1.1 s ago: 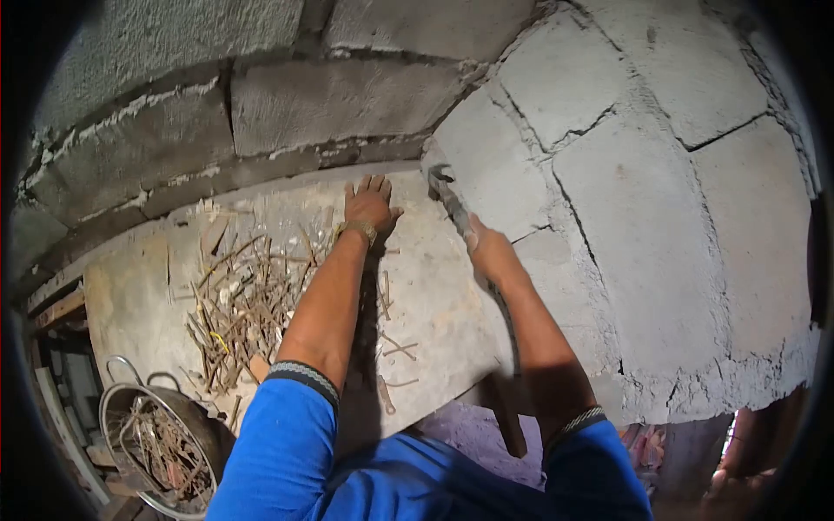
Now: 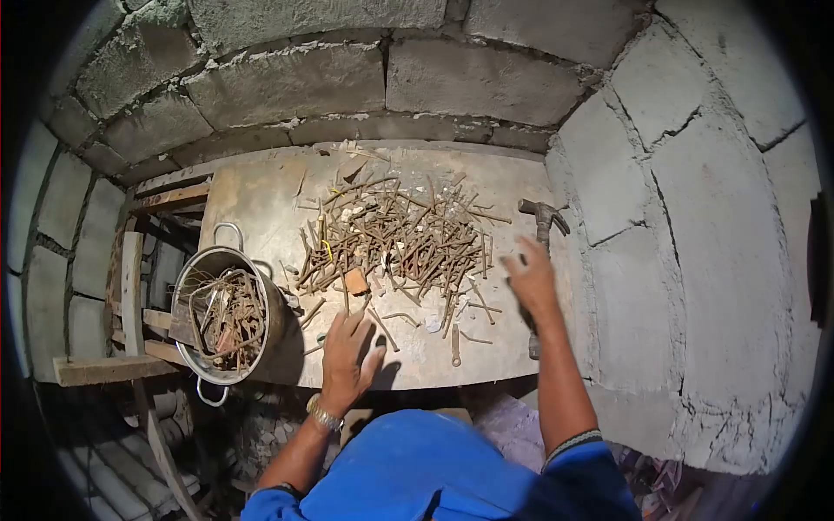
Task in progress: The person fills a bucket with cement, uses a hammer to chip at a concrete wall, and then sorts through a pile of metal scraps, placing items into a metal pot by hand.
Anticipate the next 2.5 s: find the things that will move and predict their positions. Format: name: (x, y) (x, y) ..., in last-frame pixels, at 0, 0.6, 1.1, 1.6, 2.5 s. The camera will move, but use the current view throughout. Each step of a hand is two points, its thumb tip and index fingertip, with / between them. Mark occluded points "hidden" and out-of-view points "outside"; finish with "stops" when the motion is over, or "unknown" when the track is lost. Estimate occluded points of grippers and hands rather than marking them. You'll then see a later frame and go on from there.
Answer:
handful of rusty nails: hidden hidden hidden (474, 243) (364, 293)
left hand: (381, 350)/(371, 323) (139, 400)/(138, 386) (159, 336)/(148, 361) (174, 330)/(175, 349) (183, 339)/(185, 350)
right hand: (504, 258)/(521, 238) (409, 259)/(457, 223) (411, 269)/(444, 229) (475, 256)/(485, 237) (336, 267)/(342, 238)

